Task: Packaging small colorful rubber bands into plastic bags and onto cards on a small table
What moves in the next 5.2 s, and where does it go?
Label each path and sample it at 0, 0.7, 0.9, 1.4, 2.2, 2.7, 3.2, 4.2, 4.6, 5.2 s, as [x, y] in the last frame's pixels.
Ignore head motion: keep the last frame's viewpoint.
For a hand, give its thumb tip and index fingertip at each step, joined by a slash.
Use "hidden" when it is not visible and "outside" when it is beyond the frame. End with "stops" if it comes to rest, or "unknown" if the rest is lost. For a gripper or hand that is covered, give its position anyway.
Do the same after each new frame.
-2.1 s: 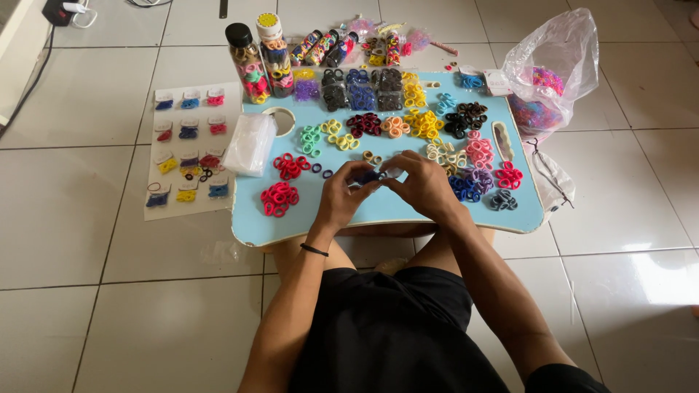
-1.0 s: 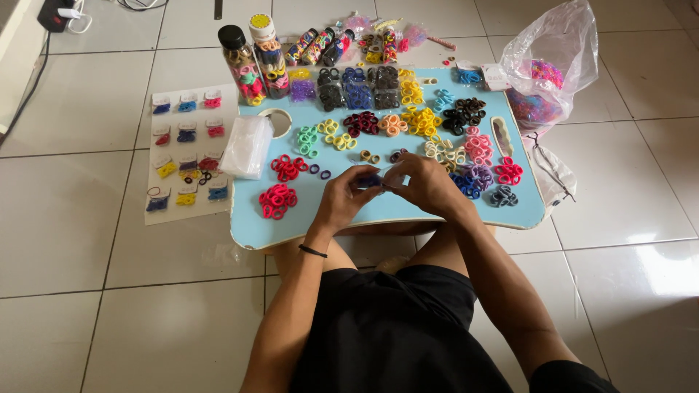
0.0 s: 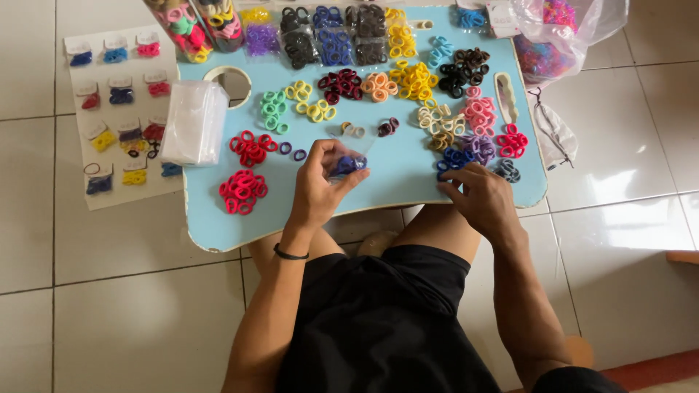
small clear plastic bag of dark blue bands: [348, 162] [353, 167] [355, 167] [354, 172] [357, 174] [351, 161] [365, 157] [379, 163] stops
dark blue rubber band: [457, 183] [365, 148] hidden hidden hidden hidden hidden hidden hidden hidden
left hand: [368, 171]/[345, 153] [369, 179]/[358, 150] [369, 180]/[358, 150] [373, 184]/[363, 150] [375, 186]/[363, 146] [369, 175]/[357, 142] [365, 167]/[356, 145] [366, 168]/[368, 157] [369, 166]/[362, 161] [374, 177]/[367, 165]
right hand: [442, 186]/[443, 178] [371, 145]/[369, 139] [365, 183]/[365, 154] [354, 188]/[357, 174] [371, 188]/[366, 162] [358, 168]/[364, 141] [361, 175]/[366, 150] [363, 178]/[368, 160] [364, 177]/[369, 157] [365, 179]/[369, 167]

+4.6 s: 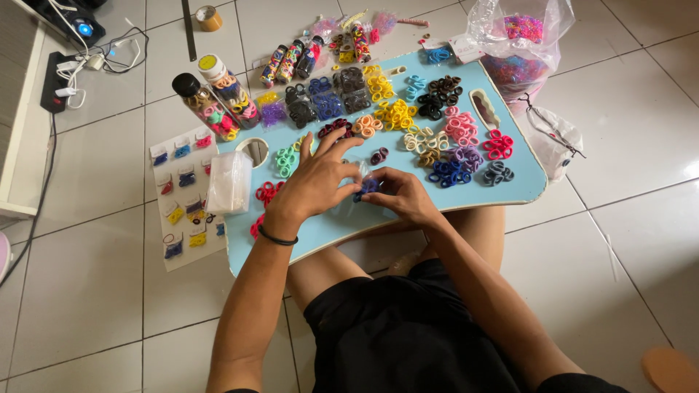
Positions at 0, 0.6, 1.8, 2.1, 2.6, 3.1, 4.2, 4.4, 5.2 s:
left hand: [359, 188]/[352, 186] [362, 196]/[356, 188] [362, 185]/[359, 184] [360, 186]/[358, 181] [361, 188]/[363, 187] [360, 181]/[359, 183] [359, 168]/[362, 166] [403, 149]/[405, 140] [449, 159]/[455, 161]
right hand: [359, 199]/[361, 183] [361, 201]/[362, 190] [361, 196]/[359, 183] [361, 197]/[360, 184] [362, 198]/[361, 183] [363, 197]/[359, 182] [364, 194]/[362, 180] [366, 190]/[370, 185] [375, 196]/[380, 180]

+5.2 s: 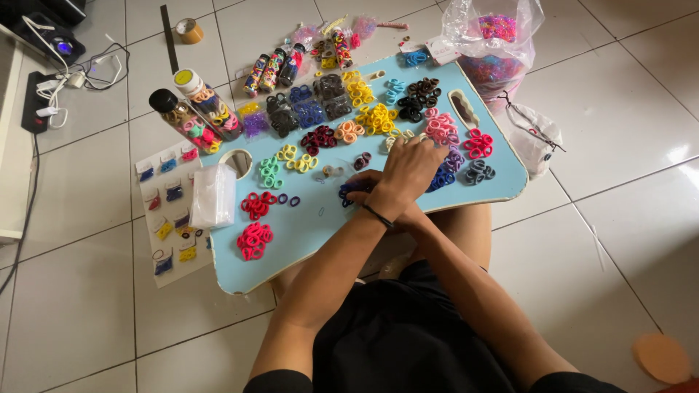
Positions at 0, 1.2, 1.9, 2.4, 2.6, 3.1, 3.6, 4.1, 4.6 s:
left hand: [431, 158]/[437, 159] [346, 160]/[350, 158] [349, 182]/[345, 177] [341, 183]/[338, 181] [343, 187]/[344, 184] [346, 185]/[342, 182] [344, 186]/[341, 185] [343, 192]/[341, 184] [349, 185]/[357, 151]
right hand: [362, 199]/[366, 182] [348, 194]/[348, 181] [350, 195]/[348, 178] [350, 195]/[348, 181] [350, 196]/[346, 179] [351, 197]/[355, 182] [358, 191]/[354, 170] [357, 191]/[354, 168] [355, 191]/[353, 176]

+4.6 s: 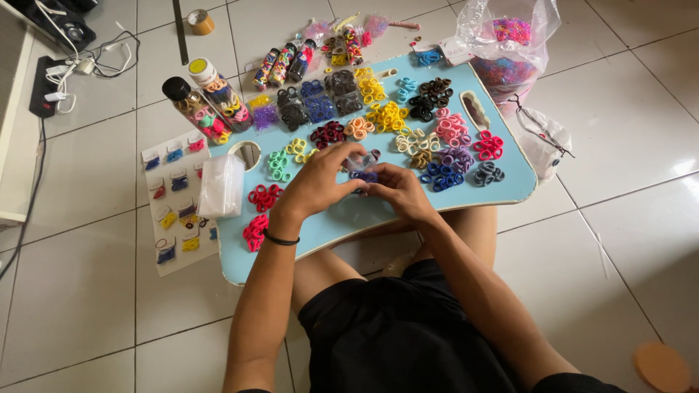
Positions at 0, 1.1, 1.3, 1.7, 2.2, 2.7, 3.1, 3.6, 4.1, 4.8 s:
small clear plastic bag of dark blue bands: [364, 177] [360, 192] [360, 192] [358, 193] [369, 188] [361, 187] [355, 194] [350, 194] [349, 195] [345, 192]
left hand: [359, 183]/[368, 149] [352, 182]/[352, 178] [353, 184]/[352, 183] [353, 184]/[353, 179] [364, 189]/[357, 177] [351, 193]/[350, 186] [349, 198]/[345, 190] [355, 198]/[349, 188] [340, 190]/[343, 188] [351, 199]/[344, 184]
right hand: [363, 189]/[362, 174] [365, 185]/[364, 179] [364, 187]/[363, 179] [361, 199]/[360, 187] [365, 194]/[363, 188] [367, 192]/[363, 172] [361, 197]/[356, 175] [351, 188]/[352, 182] [351, 191]/[349, 182] [345, 187]/[345, 182]

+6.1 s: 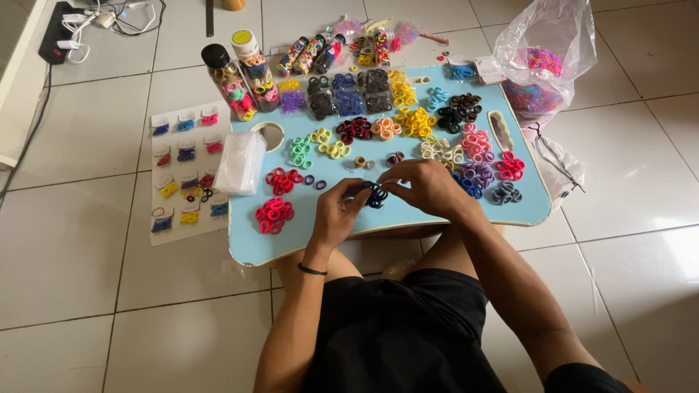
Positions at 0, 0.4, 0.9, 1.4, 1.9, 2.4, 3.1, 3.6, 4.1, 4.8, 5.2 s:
dark blue rubber band: hidden hidden [460, 194] [424, 169] [387, 188] hidden hidden hidden hidden hidden hidden
dark blue rubber band: hidden hidden hidden hidden hidden hidden [454, 176] [388, 177] hidden hidden hidden
left hand: [366, 191]/[366, 186] [366, 192]/[366, 182] [372, 200]/[368, 181] [375, 203]/[372, 184] [375, 205]/[373, 185] [375, 205]/[372, 185] [377, 204]/[374, 185] [377, 206]/[375, 187] [379, 210]/[376, 189] [375, 203]/[370, 190] [367, 189]/[367, 183]
right hand: [384, 186]/[379, 181] [456, 156]/[452, 145] [465, 190]/[462, 181] [428, 170]/[429, 163] [387, 194]/[385, 181] [408, 183]/[401, 170] [459, 181]/[458, 175] [384, 173]/[382, 165] [380, 201]/[383, 196] [374, 192]/[370, 168] [380, 189]/[379, 183]

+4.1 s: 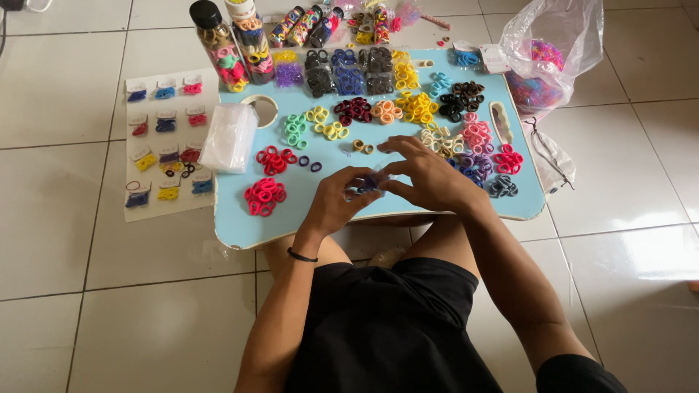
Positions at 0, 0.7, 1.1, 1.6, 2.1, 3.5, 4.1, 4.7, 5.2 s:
small clear plastic bag of dark blue bands: [367, 183] [370, 180] [374, 181] [374, 186] [376, 189] [378, 190] [380, 192] [377, 191] [371, 189]
left hand: [377, 195]/[374, 173] [373, 188]/[368, 174] [366, 173]/[366, 166] [366, 171]/[364, 171] [366, 173]/[365, 172] [364, 175]/[368, 168] [373, 177]/[375, 179] [371, 175]/[369, 180] [365, 174]/[363, 177]
right hand: [380, 186]/[383, 181] [374, 176]/[371, 151] [379, 173]/[378, 167] [385, 175]/[383, 172] [385, 177]/[385, 175] [388, 182]/[388, 180] [385, 184]/[385, 182] [384, 183]/[384, 180] [387, 184]/[386, 171]

